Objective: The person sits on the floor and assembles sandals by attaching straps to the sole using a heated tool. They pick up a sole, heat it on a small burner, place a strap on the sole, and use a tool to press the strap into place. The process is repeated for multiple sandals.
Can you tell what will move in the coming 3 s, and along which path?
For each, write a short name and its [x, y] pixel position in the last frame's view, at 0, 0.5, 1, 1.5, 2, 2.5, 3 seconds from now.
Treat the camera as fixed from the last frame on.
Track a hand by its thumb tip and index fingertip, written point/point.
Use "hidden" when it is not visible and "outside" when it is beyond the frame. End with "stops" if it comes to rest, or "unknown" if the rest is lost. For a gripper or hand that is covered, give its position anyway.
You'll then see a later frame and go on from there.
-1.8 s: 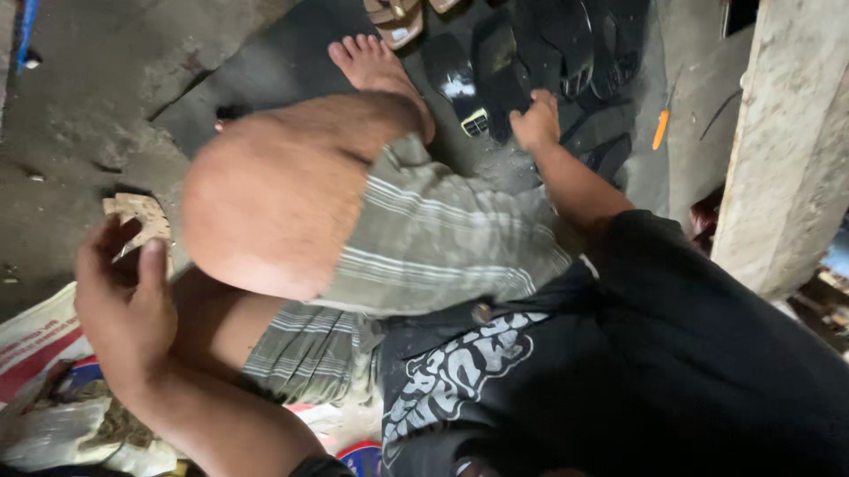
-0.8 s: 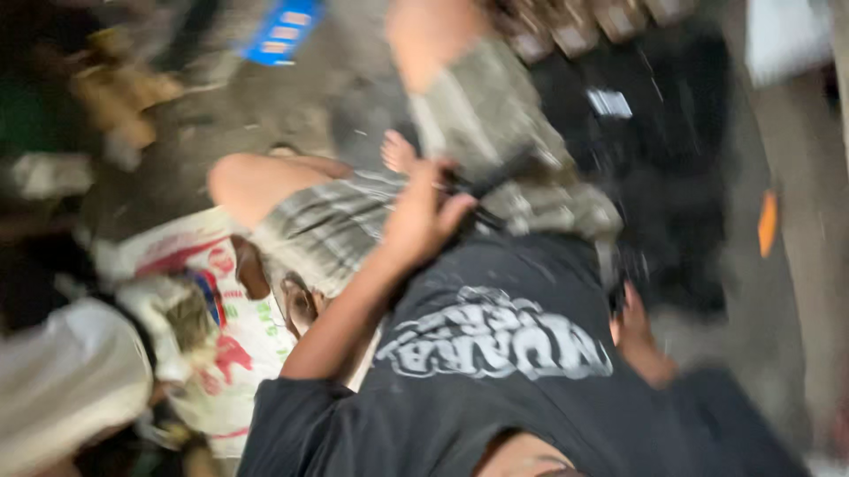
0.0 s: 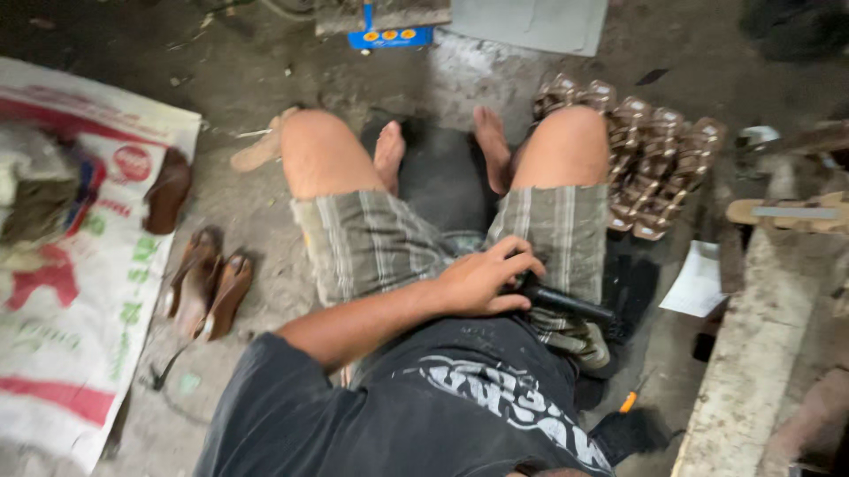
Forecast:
black rubber sole: [630, 432] [633, 48] outside outside outside outside outside
left hand: [523, 308]/[539, 272] [438, 31]/outside outside outside outside outside outside
right hand: [596, 397]/[593, 386] [634, 189]/[636, 124] outside outside outside outside outside

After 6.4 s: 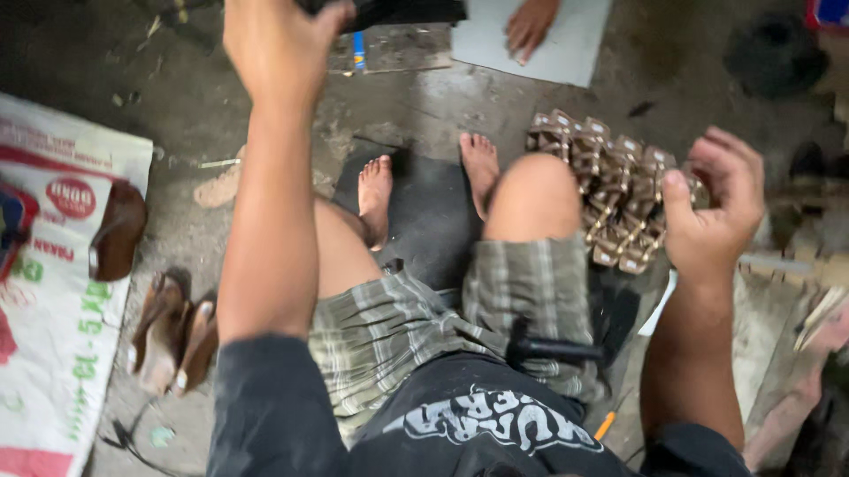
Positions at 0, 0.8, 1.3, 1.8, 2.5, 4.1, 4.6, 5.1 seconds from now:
black rubber sole: [371, 11] [578, 272] [480, 254] [512, 269] [554, 263] [554, 263] [554, 263] [604, 266]
tan strapped sandal upper: hidden hidden hidden hidden [550, 186] hidden [473, 137] [495, 320]
left hand: [354, 30]/outside [506, 311]/[508, 280] [453, 262]/[450, 241] [489, 273]/[497, 244] [590, 238]/[562, 144] [497, 131]/[477, 94] [431, 68]/[422, 43] [495, 283]/[480, 232]
right hand: [669, 174]/[692, 156] [668, 298]/[683, 294] unknown

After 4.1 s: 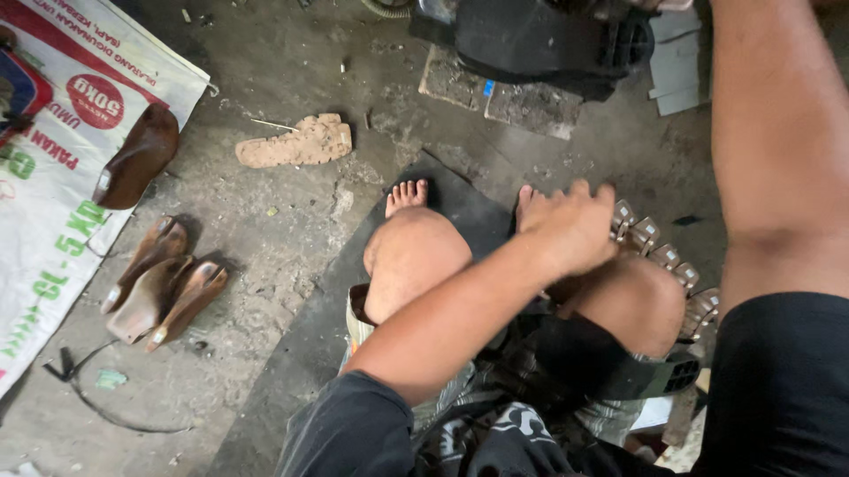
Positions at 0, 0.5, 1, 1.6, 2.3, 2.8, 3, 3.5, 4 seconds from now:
black rubber sole: [617, 364] [617, 364] [633, 388] outside outside stops
tan strapped sandal upper: hidden [612, 274] [569, 465] [568, 468] outside outside outside [561, 471] [559, 476]
left hand: [609, 249]/[598, 199] [622, 213]/[619, 178] [583, 430]/[585, 373] [570, 445]/[571, 385] outside/[581, 460] outside/[593, 468] outside/[594, 460] outside/[610, 466] outside/[609, 470]

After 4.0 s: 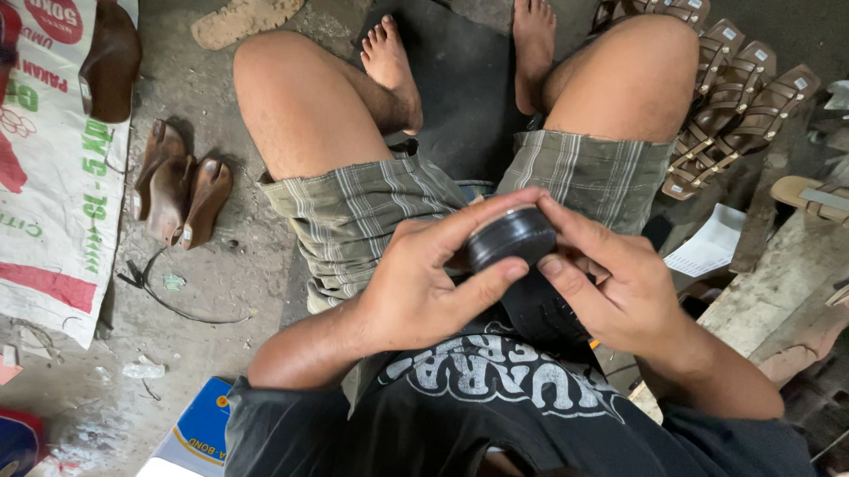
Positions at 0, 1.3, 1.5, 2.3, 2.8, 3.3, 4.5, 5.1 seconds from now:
black rubber sole: [527, 269] [576, 218] [574, 202] [555, 231] [554, 220] [525, 220] [497, 204] [508, 150]
tan strapped sandal upper: [491, 223] [558, 185] [557, 171] [589, 182] [572, 165] [532, 162] [515, 138] [516, 176]
left hand: [518, 270]/[530, 184] [540, 258]/[526, 240] [543, 247]/[523, 237] [564, 202]/[587, 167] [533, 185]/[537, 156] [487, 177]/[489, 154] [430, 164]/[417, 135] [540, 204]/[543, 158]
right hand: [541, 266]/[542, 196] [607, 197]/[634, 171] [616, 172]/[651, 145] [598, 206]/[614, 187] [589, 294]/[598, 278] [623, 283]/[622, 241] [581, 217]/[601, 166] [581, 185]/[616, 148]

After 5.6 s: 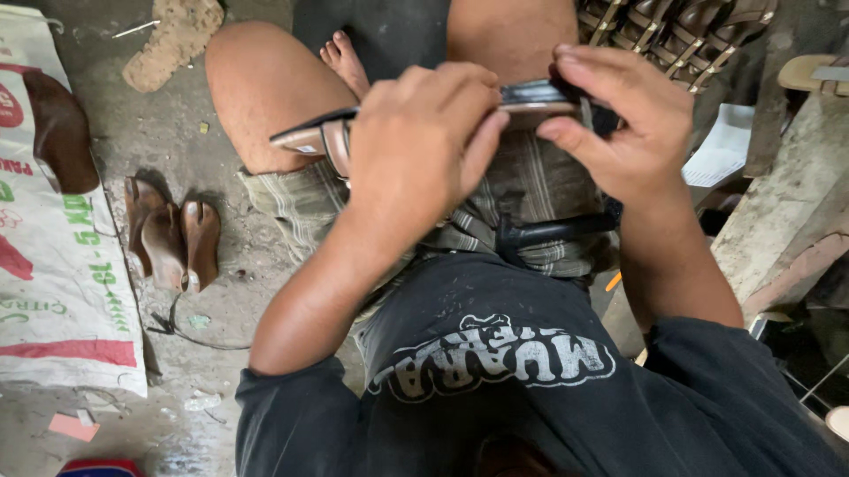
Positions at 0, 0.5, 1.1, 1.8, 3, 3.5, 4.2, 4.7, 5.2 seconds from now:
black-handled hammer tool: [557, 231] [557, 231] [557, 231] [557, 231] [557, 231] hidden hidden [523, 243] [673, 238]
black rubber sole: [431, 113] [437, 94] [437, 114] [443, 143] [555, 168] outside [438, 126] [408, 171] [509, 196]
tan strapped sandal upper: [424, 133] [428, 120] [429, 134] [429, 163] [535, 213] outside [434, 182] [438, 226] [509, 238]
left hand: [499, 121]/[488, 104] [503, 97]/[486, 88] [508, 129]/[493, 113] [520, 153]/[508, 139] [512, 179]/[511, 140] [544, 293]/[570, 241] [448, 187]/[459, 141] [461, 103]/[455, 45] [515, 218]/[509, 167]
right hand: [537, 127]/[568, 66] [561, 85]/[579, 67] [564, 127]/[574, 79] [549, 140]/[550, 104] [594, 201]/[591, 153] [726, 436]/[783, 398] [601, 267]/[619, 228] [523, 236]/[514, 199] [602, 225]/[610, 200]

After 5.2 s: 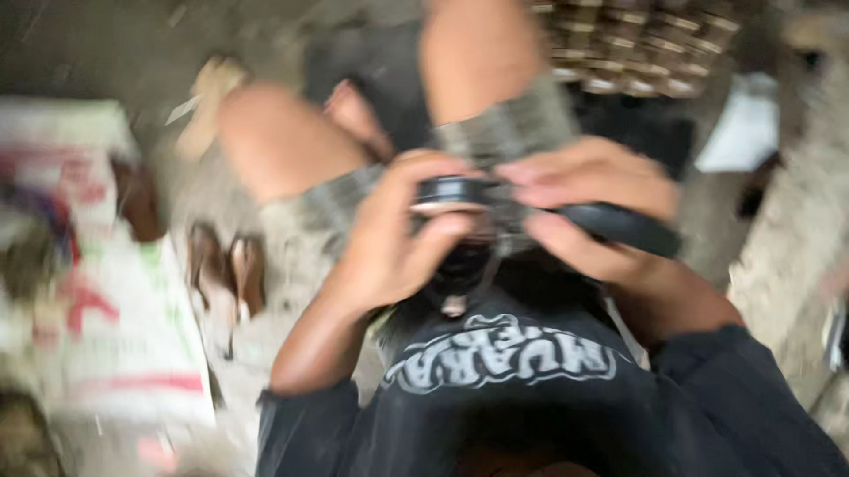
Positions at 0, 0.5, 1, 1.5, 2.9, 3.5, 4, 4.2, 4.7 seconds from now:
black-handled hammer tool: [610, 223] [603, 253] [567, 253] [583, 259] [546, 202] [537, 177] [511, 205] [532, 226] [533, 277]
black rubber sole: [451, 205] [450, 231] [428, 231] [427, 234] [432, 228] [432, 224] [410, 157] [402, 163] [429, 247]
tan strapped sandal upper: [458, 245] [451, 262] [426, 263] [425, 265] [413, 254] [417, 249] [362, 137] [375, 163] [399, 238]
left hand: [462, 226]/[444, 179] [477, 256]/[451, 206] [443, 243]/[436, 212] [457, 258]/[426, 212] [431, 256]/[379, 169] [420, 236]/[371, 158] [443, 225]/[412, 193] [348, 222]/[326, 176] [428, 299]/[349, 183]
right hand: [536, 220]/[532, 195] [505, 252]/[503, 224] [483, 252]/[483, 232] [475, 247]/[474, 238] [481, 252]/[466, 237] [475, 239]/[454, 227] [460, 238]/[456, 169] [470, 247]/[460, 196] [483, 291]/[473, 276]

